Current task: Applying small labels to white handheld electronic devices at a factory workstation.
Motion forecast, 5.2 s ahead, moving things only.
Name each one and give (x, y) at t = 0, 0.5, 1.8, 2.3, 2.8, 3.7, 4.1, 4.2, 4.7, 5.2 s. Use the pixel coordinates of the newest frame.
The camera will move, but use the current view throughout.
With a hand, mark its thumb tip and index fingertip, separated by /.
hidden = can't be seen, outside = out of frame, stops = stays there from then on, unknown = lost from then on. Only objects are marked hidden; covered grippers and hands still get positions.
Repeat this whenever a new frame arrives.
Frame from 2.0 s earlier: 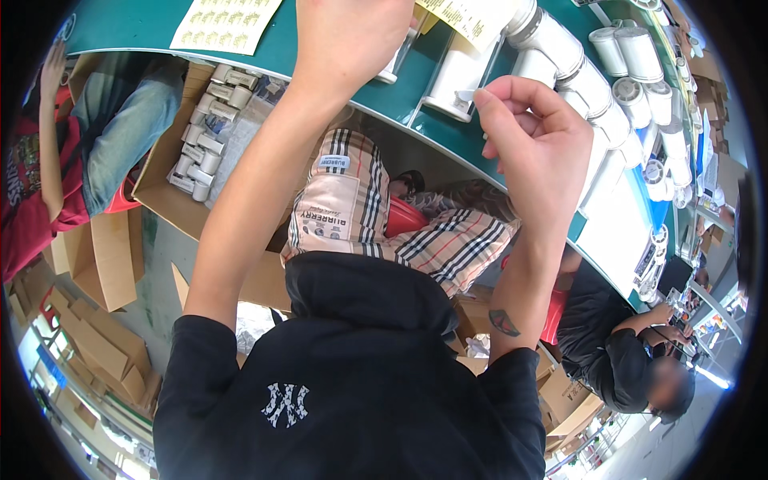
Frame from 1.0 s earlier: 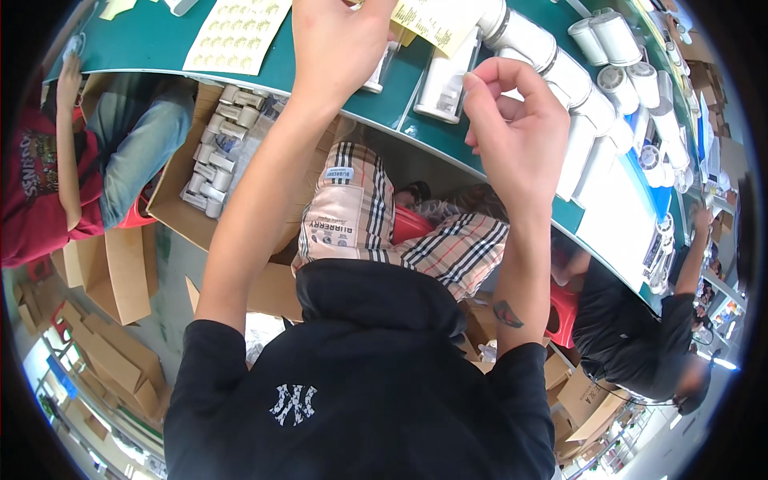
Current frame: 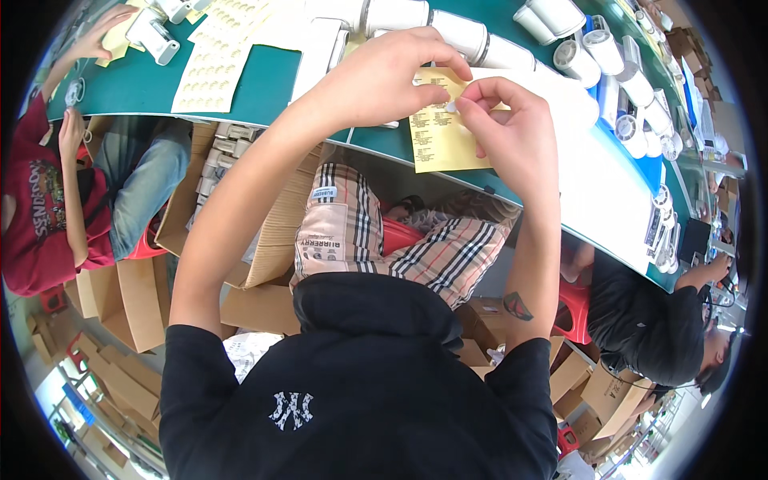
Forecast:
yellow label sheet: (446, 126) (450, 127) (208, 59) (240, 49) (209, 61) (213, 57) (203, 38) (264, 31) (537, 285) (591, 201)
small white sticker: (452, 107) (459, 119) (334, 90) (343, 88) (339, 87) (336, 65) (467, 151) (532, 183) (591, 276) (618, 191)
left hand: (443, 91)/(461, 72) (446, 88)/(461, 68) (197, 28)/(206, 14) (208, 34)/(214, 24) (198, 27)/(208, 13) (200, 25)/(209, 13) (207, 25)/(204, 3) (248, 28)/outside (525, 242)/(563, 290) (576, 172)/(594, 165)
right hand: (463, 106)/(464, 105) (467, 122)/(468, 121) (342, 81)/(350, 85) (346, 82)/(356, 83) (346, 80)/(352, 86) (348, 67)/(356, 62) (484, 151)/(487, 143) (540, 183)/(543, 177) (604, 279)/(601, 270) (624, 196)/(623, 192)

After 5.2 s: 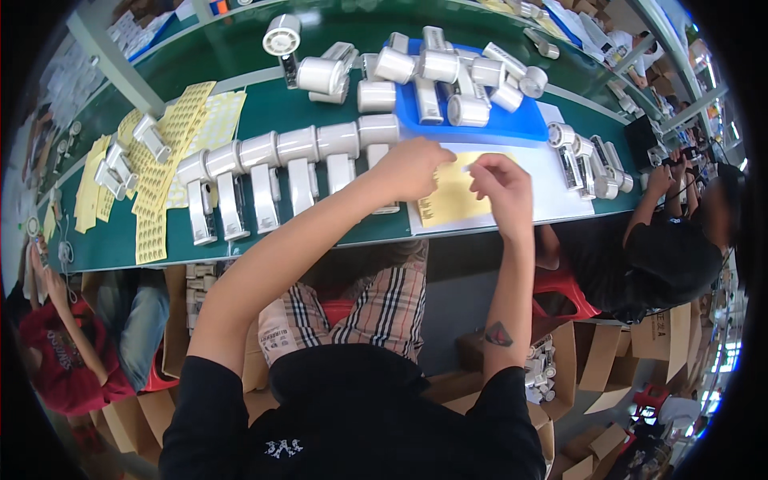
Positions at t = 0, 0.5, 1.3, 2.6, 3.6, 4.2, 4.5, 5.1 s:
yellow label sheet: (456, 194) (484, 185) (477, 189) stops
small white sticker: (466, 169) (431, 170) hidden hidden hidden hidden hidden hidden
white handheld fan: (198, 196) (198, 196) (197, 176) (85, 227) (90, 242) hidden hidden hidden
white handheld fan: (228, 188) (228, 188) (238, 171) (98, 209) (100, 293) (119, 206) (178, 95) (165, 107)
white handheld fan: (340, 156) (340, 156) (343, 170) (346, 122) (97, 222) (100, 230) stops
white handheld fan: (379, 142) (379, 142) (375, 149) (378, 98) (100, 196) (107, 211) stops
left hand: (430, 180)/(447, 162) (417, 176)/(428, 151) (259, 211)/(225, 192) (109, 222)/(99, 228) (107, 292)/(108, 296) (117, 231)/(128, 223) (163, 173)/(154, 163) (179, 188)/(167, 177)
right hand: (474, 168)/(473, 166) (441, 170)/(442, 171) (353, 189)/(380, 154) (359, 167)/(380, 139) (111, 232)/(112, 207) (100, 194)/(109, 188) (154, 84)/(175, 79) (170, 82)/(194, 76)

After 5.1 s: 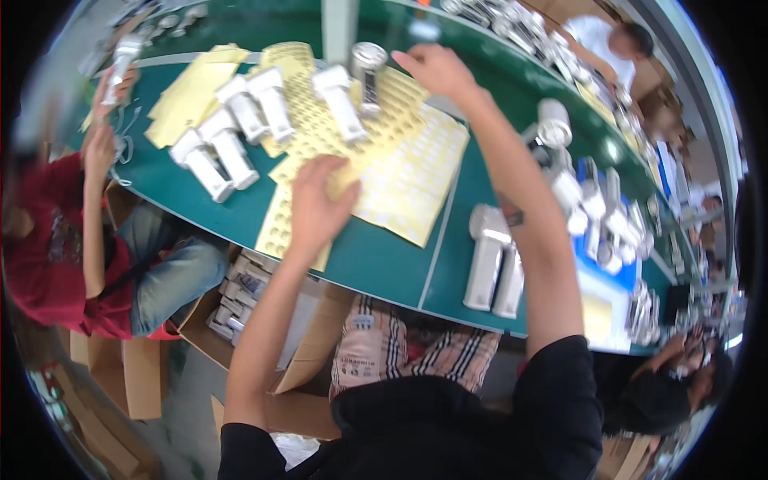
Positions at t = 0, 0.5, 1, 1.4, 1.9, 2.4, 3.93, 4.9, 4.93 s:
white handheld fan: (485, 254) (485, 254) (483, 251) (442, 234) (293, 175) (303, 187) stops
white handheld fan: (510, 278) (510, 278) (517, 251) (477, 225) (332, 151) (355, 175) stops
white handheld fan: (338, 101) (327, 90) (313, 89) (302, 88) (306, 95) stops
left hand: (353, 186)/(341, 163) (343, 130)/(336, 102) (318, 135)/(319, 114) (319, 129)/(314, 107) (228, 292)/(221, 284) (284, 315)/(276, 313) (244, 306)/(232, 324) (314, 386)/(305, 364) (338, 400)/(327, 371)
right hand: (393, 57)/(409, 67) (473, 287)/(505, 265) (475, 288)/(503, 264) (448, 276)/(470, 239) (313, 209)/(328, 172) (407, 267)/(404, 246) (407, 297)/(421, 272) (407, 332)/(411, 311) (397, 349)/(399, 324)

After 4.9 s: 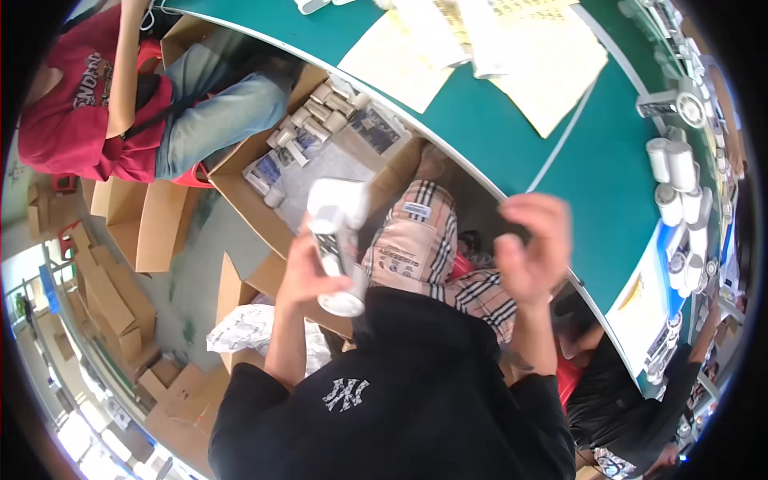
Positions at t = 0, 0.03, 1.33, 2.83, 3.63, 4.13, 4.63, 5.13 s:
white handheld fan: (346, 206) (364, 211) (597, 140) (591, 168) (592, 159) (589, 170) stops
white handheld fan: (335, 264) (354, 273) (635, 233) (623, 208) (621, 182) (616, 195) stops
white handheld fan: hidden hidden hidden hidden hidden hidden (273, 195) (252, 176)
white handheld fan: hidden hidden hidden hidden hidden hidden (293, 157) (264, 160)
left hand: (344, 270)/(341, 240) (369, 295)/(366, 255) (582, 180)/(604, 147) (558, 224)/(587, 179) (578, 219)/(592, 202) (281, 188)/(272, 186) (274, 187)/(251, 198) (254, 159)/(248, 159)
right hand: (498, 236)/(514, 211) (476, 254)/(492, 222) (606, 247)/(626, 239) (600, 215)/(617, 209) (608, 211)/(623, 202) (650, 255)/(651, 236) (662, 279)/(658, 262) (648, 257)/(642, 245)

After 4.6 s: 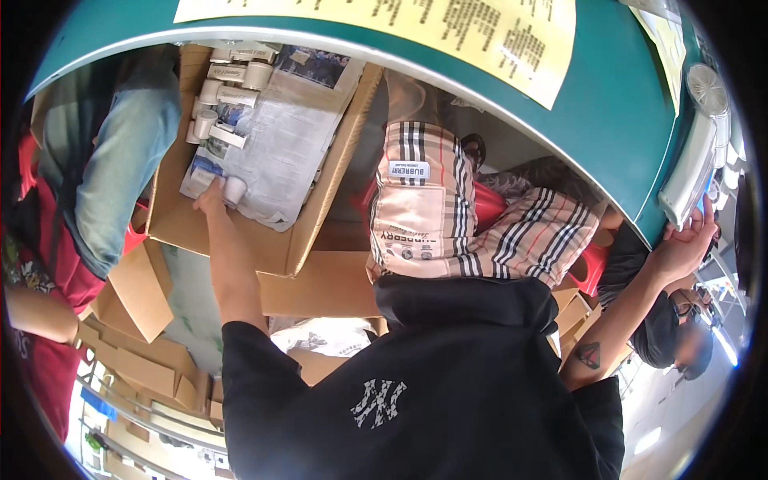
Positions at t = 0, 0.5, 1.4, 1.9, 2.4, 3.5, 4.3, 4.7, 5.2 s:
white handheld fan: (220, 185) (187, 179) (246, 243) (583, 313) (667, 306) (655, 179) (651, 127) (675, 110) (667, 76)
white handheld fan: (220, 132) (190, 155) (229, 184) (580, 357) (666, 324) (692, 175) (698, 186) (695, 183) (696, 179)
left hand: (216, 176)/(199, 202) (179, 162)/(174, 164) (231, 223)/(236, 217) (513, 381)/(536, 336) (630, 357)/(632, 312) (672, 188)/(675, 53) (579, 211)/(664, 122) (620, 187)/(683, 106) (600, 182)/(676, 65)
right hand: (711, 226)/(702, 196) (701, 202)/(689, 177) (704, 242)/(702, 218) (585, 369)/(615, 336) (651, 348)/(688, 274) (707, 159)/(711, 146) (680, 184)/(699, 167) (688, 178)/(698, 157) (679, 171)/(697, 145)

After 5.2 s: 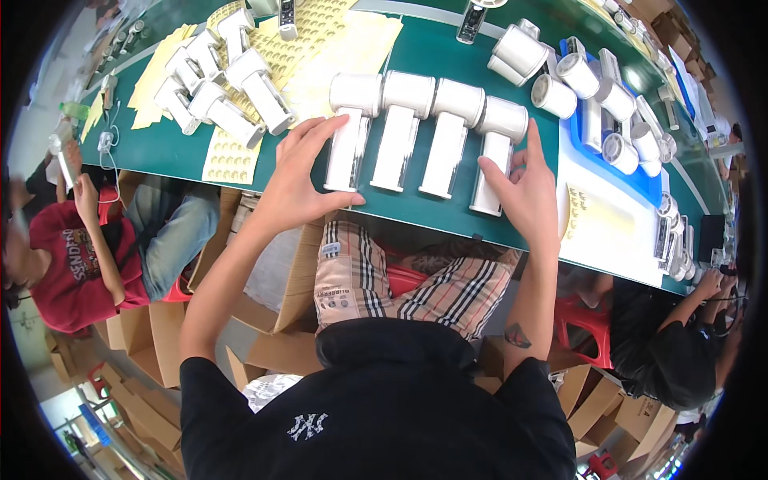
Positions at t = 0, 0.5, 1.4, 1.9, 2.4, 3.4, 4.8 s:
white handheld fan: hidden hidden hidden hidden (261, 263) (562, 212) (534, 155)
left hand: (356, 202)/(344, 120) (358, 199)/(348, 119) (289, 233)/(279, 228) (280, 221)/(275, 213) (244, 289)/(250, 271) (517, 265)/(534, 231) (420, 221)/(415, 200)
right hand: (483, 162)/(534, 128) (483, 165)/(529, 127) (573, 184)/(581, 169) (546, 179)/(564, 152) (548, 233)/(533, 221) (538, 229)/(538, 206) (517, 187)/(546, 167)

